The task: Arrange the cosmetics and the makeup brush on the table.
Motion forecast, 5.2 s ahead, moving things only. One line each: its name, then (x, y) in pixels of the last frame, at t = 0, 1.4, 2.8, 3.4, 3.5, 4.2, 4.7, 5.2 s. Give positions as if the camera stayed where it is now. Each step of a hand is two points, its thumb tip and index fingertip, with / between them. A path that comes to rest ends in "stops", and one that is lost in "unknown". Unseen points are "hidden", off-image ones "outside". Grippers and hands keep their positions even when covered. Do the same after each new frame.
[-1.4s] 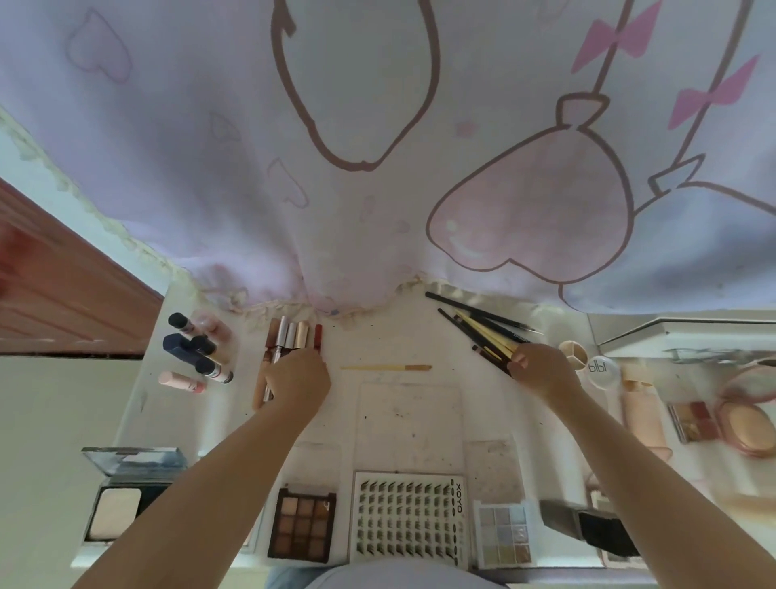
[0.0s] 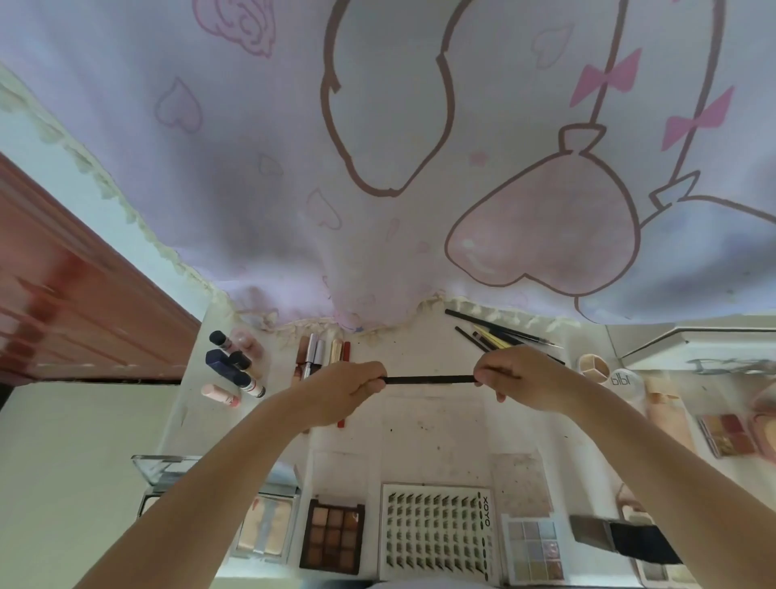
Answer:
slim black eyeliner pencil: (429, 380) (402, 375) (364, 370) (363, 377) (363, 378) (362, 386) stops
slim black eyebrow pencil: (499, 353) (499, 353) (499, 353) (508, 361) (505, 362) (447, 368) (372, 363) (384, 381)
left hand: (384, 377)/(379, 389) (353, 391)/(351, 412) (380, 381)/(365, 385) (399, 366)/(402, 338) (405, 368)/(408, 334) (433, 369)/(414, 366) (369, 361)/(348, 376) (371, 384)/(352, 396)
right hand: (472, 368)/(471, 387) (452, 347)/(444, 358) (520, 357)/(519, 361) (533, 376)/(532, 372) (532, 375)/(534, 372) (477, 357)/(480, 375) (472, 323)/(471, 343) (445, 352)/(439, 364)

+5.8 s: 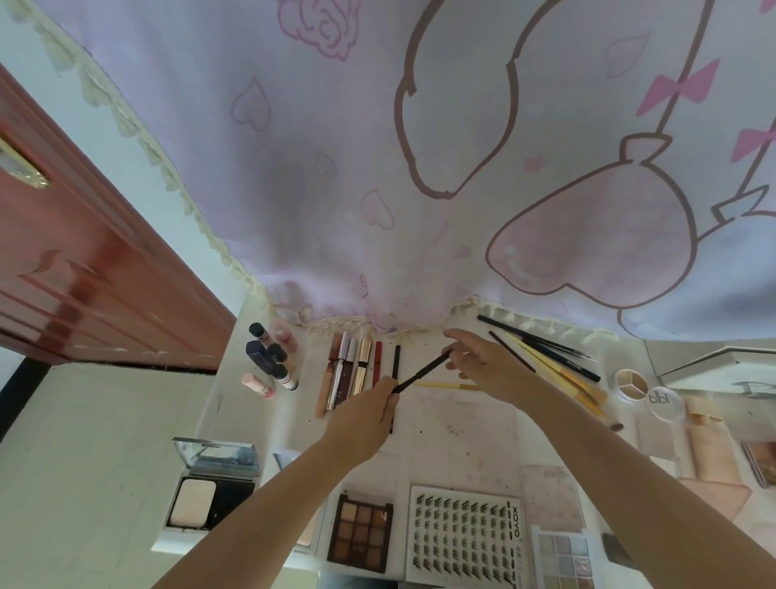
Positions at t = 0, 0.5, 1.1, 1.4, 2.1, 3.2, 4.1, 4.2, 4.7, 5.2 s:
slim black eyebrow pencil: (418, 375) (377, 364) (395, 375) (395, 372) (414, 347) stops
thick black makeup pen: (561, 359) (561, 359) (561, 359) (561, 359) (560, 347) (531, 365) (494, 377) (493, 376) (466, 403) (392, 371)
left hand: (396, 387)/(395, 386) (371, 378)/(368, 384) (391, 383)/(377, 393) (389, 376)/(376, 380) (438, 367)/(433, 348) (469, 375)/(466, 350) (457, 378)/(453, 379) (457, 376)/(455, 378) (454, 393)/(451, 396) (378, 351)/(389, 351)
right hand: (449, 352)/(436, 331) (470, 368)/(462, 367) (504, 379)/(492, 381) (567, 370)/(561, 372) (584, 350)/(583, 353) (557, 339)/(595, 381) (524, 354)/(561, 394) (523, 355)/(560, 394) (482, 385)/(508, 420) (488, 383)/(488, 373)

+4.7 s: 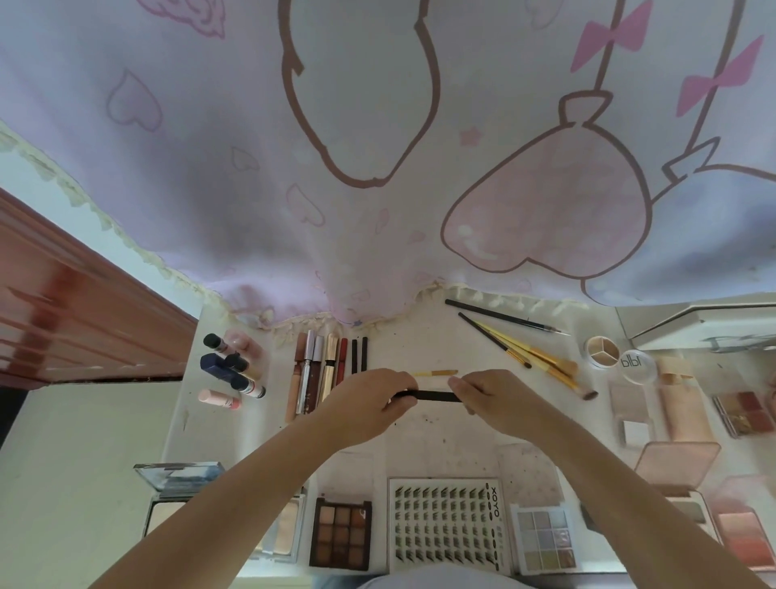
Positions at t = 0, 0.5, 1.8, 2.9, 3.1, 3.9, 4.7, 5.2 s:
thick black makeup pen: (429, 396) (360, 366) (349, 419) stops
long black pencil with clear cap: (503, 317) (503, 317) (503, 317) (503, 317) (503, 317) (505, 316) (457, 353) (397, 352)
bunch of yellow and black makeup brushes: (527, 355) (527, 355) (527, 346) (446, 345) (438, 345) (438, 358) stops
left hand: (417, 387)/(417, 389) (341, 348)/(354, 346) (393, 384)/(407, 368) (385, 364)/(396, 358) (387, 363)/(391, 362) (389, 349)/(394, 345) (445, 347)/(418, 363) (391, 351)/(371, 384)
right hand: (445, 375)/(472, 410) (459, 367)/(459, 356) (547, 362)/(541, 340) (472, 350)/(458, 339) (458, 342)/(447, 334) (549, 325)/(542, 317) (469, 344)/(480, 339) (488, 311)/(484, 320)

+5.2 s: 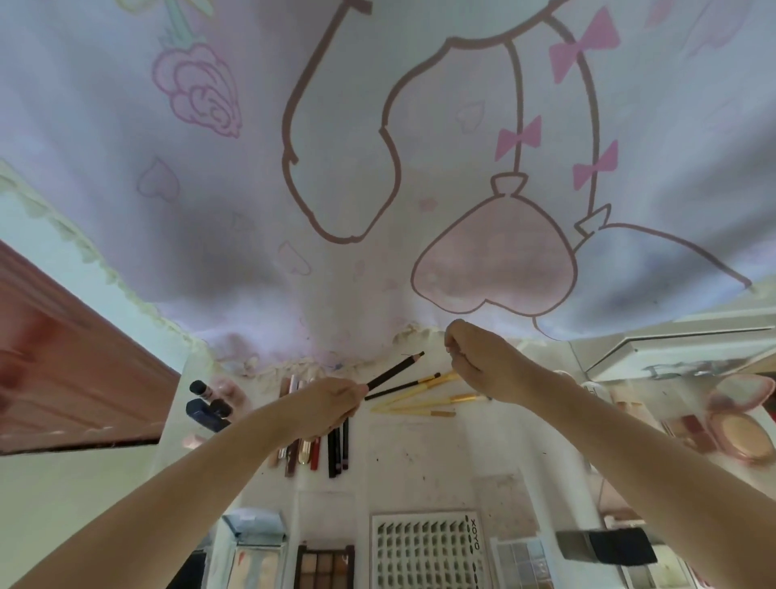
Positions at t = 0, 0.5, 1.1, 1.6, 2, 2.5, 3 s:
long black pencil with clear cap: (373, 383) (370, 397) (367, 403) (364, 406) (361, 402) (343, 411) (355, 435)
left hand: (369, 385)/(352, 414) (364, 397)/(345, 428) (362, 407)/(343, 436) (360, 409)/(345, 435) (361, 406)/(365, 412) (348, 397)/(345, 404) (358, 419)/(351, 435)
right hand: (453, 345)/(449, 354) (424, 362)/(409, 361) (423, 366)/(409, 365) (407, 377)/(388, 372) (403, 375)/(379, 356) (446, 389)/(443, 366) (455, 399)/(447, 369)

